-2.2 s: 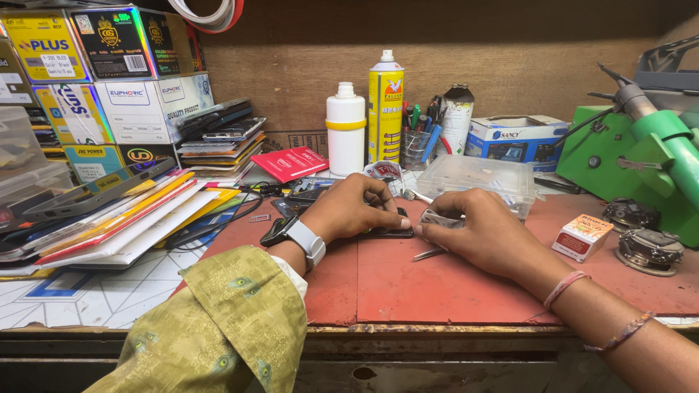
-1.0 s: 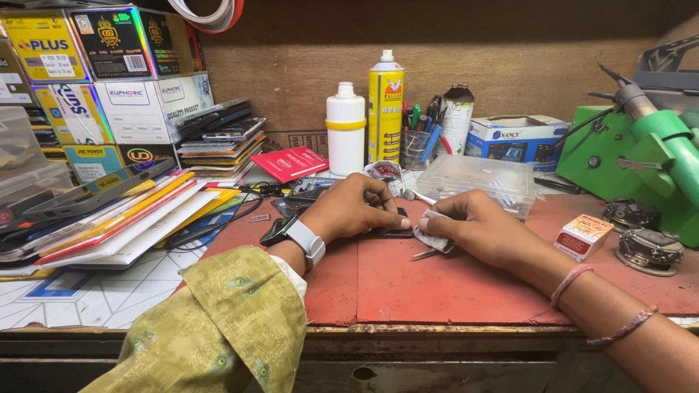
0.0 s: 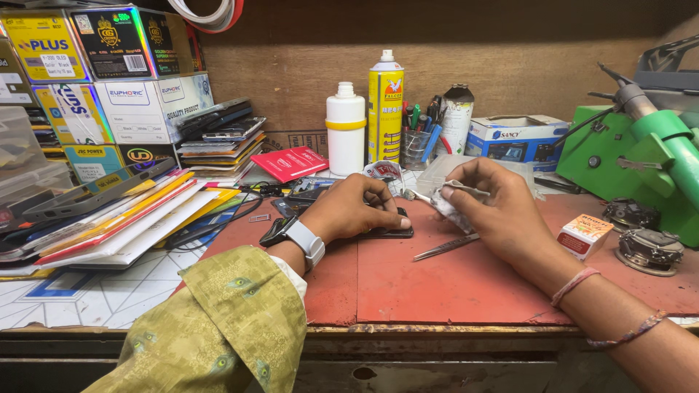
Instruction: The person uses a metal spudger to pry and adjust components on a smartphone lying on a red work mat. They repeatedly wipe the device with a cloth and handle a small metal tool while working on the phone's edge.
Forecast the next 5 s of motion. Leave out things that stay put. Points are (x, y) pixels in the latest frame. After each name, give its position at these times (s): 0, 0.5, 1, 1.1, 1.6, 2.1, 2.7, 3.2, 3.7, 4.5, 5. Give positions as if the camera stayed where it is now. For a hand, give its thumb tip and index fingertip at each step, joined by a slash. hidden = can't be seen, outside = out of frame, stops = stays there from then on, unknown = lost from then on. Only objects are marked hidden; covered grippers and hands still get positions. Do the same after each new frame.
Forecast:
small white-grey cleaning cloth: (450, 209) (450, 217) (447, 213) (444, 209) (452, 214) (437, 222) (437, 219) (421, 215) (430, 204) (456, 208) (444, 205)
right hand: (448, 195)/(451, 188) (453, 204)/(440, 206) (435, 218)/(434, 205) (436, 216)/(433, 202) (433, 211)/(435, 209) (432, 212)/(432, 205) (450, 207)/(436, 196) (443, 218)/(438, 207) (448, 212)/(446, 199) (469, 205)/(447, 204) (465, 187)/(446, 194)

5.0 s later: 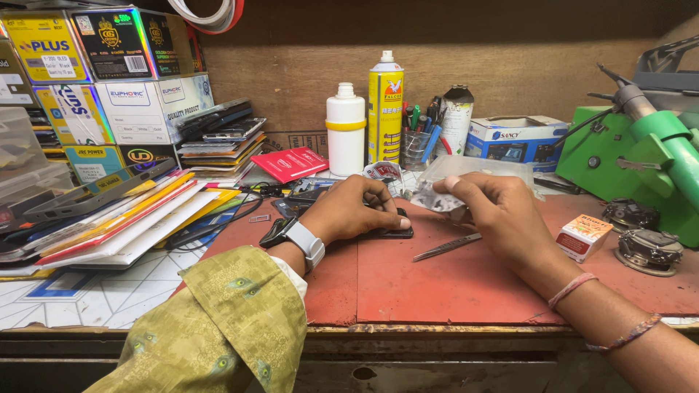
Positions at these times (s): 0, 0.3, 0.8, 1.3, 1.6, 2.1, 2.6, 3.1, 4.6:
small white-grey cleaning cloth: (436, 199) (430, 196) (426, 194) (417, 201) (412, 199) (418, 196) (429, 199) (441, 198) (458, 217)
left hand: (405, 223)/(386, 218) (404, 223)/(385, 217) (404, 222)/(385, 216) (404, 224)/(386, 217) (405, 224)/(386, 217) (402, 216)/(385, 210) (414, 218)/(396, 210) (428, 224)/(406, 216) (427, 221)/(405, 216)
right hand: (454, 181)/(437, 189) (451, 195)/(436, 184) (434, 208)/(432, 188) (436, 203)/(432, 200) (434, 205)/(427, 193) (430, 201)/(427, 188) (443, 198)/(439, 191) (461, 198)/(459, 195) (464, 197)/(462, 190)

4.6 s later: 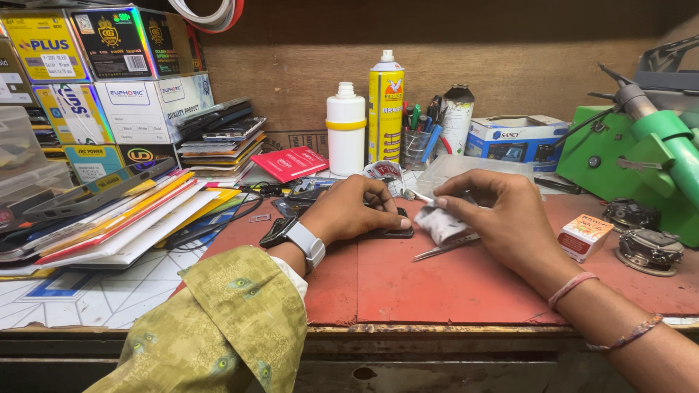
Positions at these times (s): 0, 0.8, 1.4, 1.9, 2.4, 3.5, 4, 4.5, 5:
small white-grey cleaning cloth: (440, 224) (432, 199) (441, 218) (432, 217) (432, 217) hidden hidden hidden hidden
metal tweezers: (446, 248) (446, 248) (446, 248) (446, 248) hidden (427, 227) stops
right hand: (447, 204)/(445, 196) (451, 191)/(444, 185) (463, 196)/(458, 195) (444, 224)/(438, 224) (439, 213)/(443, 208) (437, 230)/(438, 224) (436, 227)/(437, 223) (435, 230)/(439, 225) (432, 231)/(434, 226)

